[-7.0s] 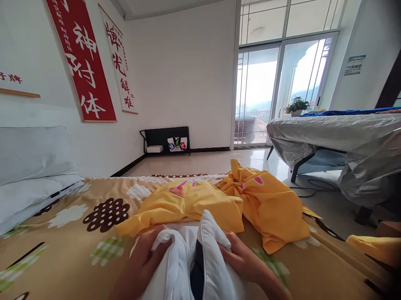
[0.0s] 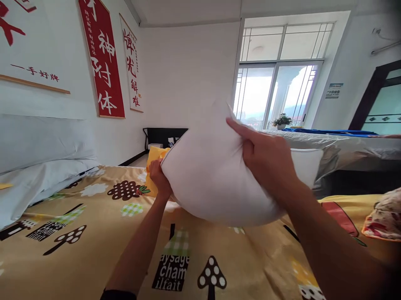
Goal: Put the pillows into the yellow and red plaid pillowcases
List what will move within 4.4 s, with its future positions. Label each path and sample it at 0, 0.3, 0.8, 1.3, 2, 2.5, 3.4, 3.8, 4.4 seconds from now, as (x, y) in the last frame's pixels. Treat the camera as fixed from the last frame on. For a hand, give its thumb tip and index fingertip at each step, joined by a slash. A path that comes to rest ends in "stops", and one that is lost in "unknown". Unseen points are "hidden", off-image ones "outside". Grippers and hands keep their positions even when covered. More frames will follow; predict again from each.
white pillow with dark blue band: (222, 171) (221, 174) (205, 207) (182, 232) (182, 235) (197, 235) (209, 226) (208, 228) (223, 230)
yellow pillowcase with carrot print: (155, 163) (162, 173) (166, 166) (173, 193) (169, 191) (163, 185) (185, 172) (179, 176) (190, 175)
left hand: (162, 164)/(167, 164) (164, 154)/(168, 154) (178, 168)/(172, 169) (164, 196)/(162, 200) (165, 198)/(165, 197) (174, 198)/(175, 193) (186, 181)/(187, 184) (179, 196)/(177, 193) (190, 192)/(191, 193)
right hand: (247, 135)/(232, 122) (249, 135)/(238, 121) (218, 179)/(214, 178) (185, 214)/(171, 202) (181, 204)/(177, 205) (201, 196)/(194, 193) (201, 210)/(208, 191) (196, 210)/(203, 190) (193, 210)/(195, 191)

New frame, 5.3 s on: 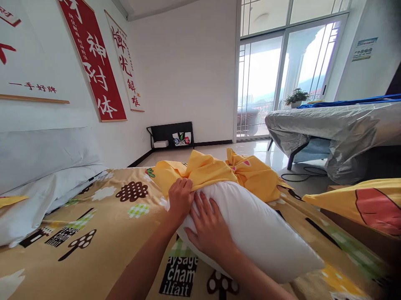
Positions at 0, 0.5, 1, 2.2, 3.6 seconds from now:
white pillow with dark blue band: (241, 229) (244, 230) (239, 229) (216, 238) (201, 240)
yellow pillowcase with carrot print: (195, 171) (198, 172) (191, 175) (173, 185) (168, 193)
left hand: (188, 186)/(191, 189) (190, 191)/(191, 192) (180, 197)/(185, 205) (179, 199)/(177, 201) (145, 237)/(147, 233)
right hand: (184, 228)/(189, 203) (192, 218)/(195, 195) (194, 233)/(201, 203) (194, 219)/(201, 195) (178, 226)/(181, 206)

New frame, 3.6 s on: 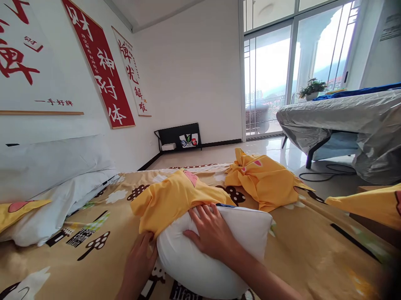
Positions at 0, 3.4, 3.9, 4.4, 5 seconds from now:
white pillow with dark blue band: (210, 246) (179, 247) (176, 231) (183, 232) (181, 227)
yellow pillowcase with carrot print: (175, 197) (180, 186) (177, 184) (173, 188) (167, 187)
left hand: (154, 241)/(155, 237) (169, 215)/(172, 216) (161, 212)/(162, 214) (162, 215)/(164, 217) (158, 212)/(161, 210)
right hand: (185, 231)/(188, 210) (165, 281)/(156, 261) (167, 234)/(166, 213) (177, 215)/(178, 214) (200, 237)/(208, 211)

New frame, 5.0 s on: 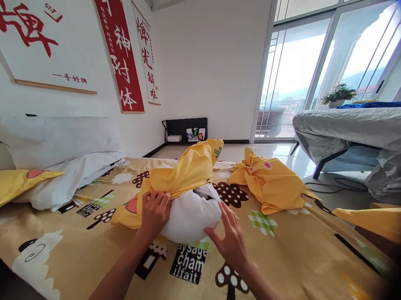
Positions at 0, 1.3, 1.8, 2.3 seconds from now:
white pillow with dark blue band: (190, 214) hidden (182, 193) hidden
yellow pillowcase with carrot print: (179, 175) (150, 181) (144, 184) (157, 144)
left hand: (169, 197)/(171, 196) (175, 195)/(177, 201) (162, 197)/(164, 206) (171, 194)/(164, 217)

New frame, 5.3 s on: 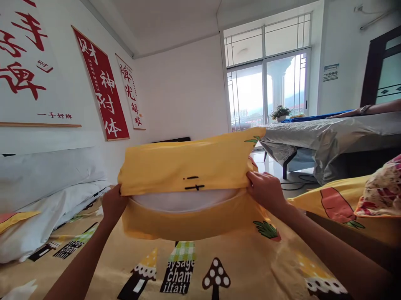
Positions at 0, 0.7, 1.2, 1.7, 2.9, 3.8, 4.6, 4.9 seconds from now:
white pillow with dark blue band: (185, 200) hidden hidden (170, 257) (179, 205) (182, 206) (176, 203) (176, 203)
yellow pillowcase with carrot print: (188, 179) (185, 201) (183, 220) (171, 211) (180, 230) (182, 223) (181, 216) (181, 216)
right hand: (248, 183)/(247, 186) (255, 178)/(259, 163) (247, 156)/(249, 163) (249, 133)/(251, 138) (196, 212)/(198, 202) (192, 209)/(196, 213) (204, 200)/(204, 203) (204, 201)/(208, 205)

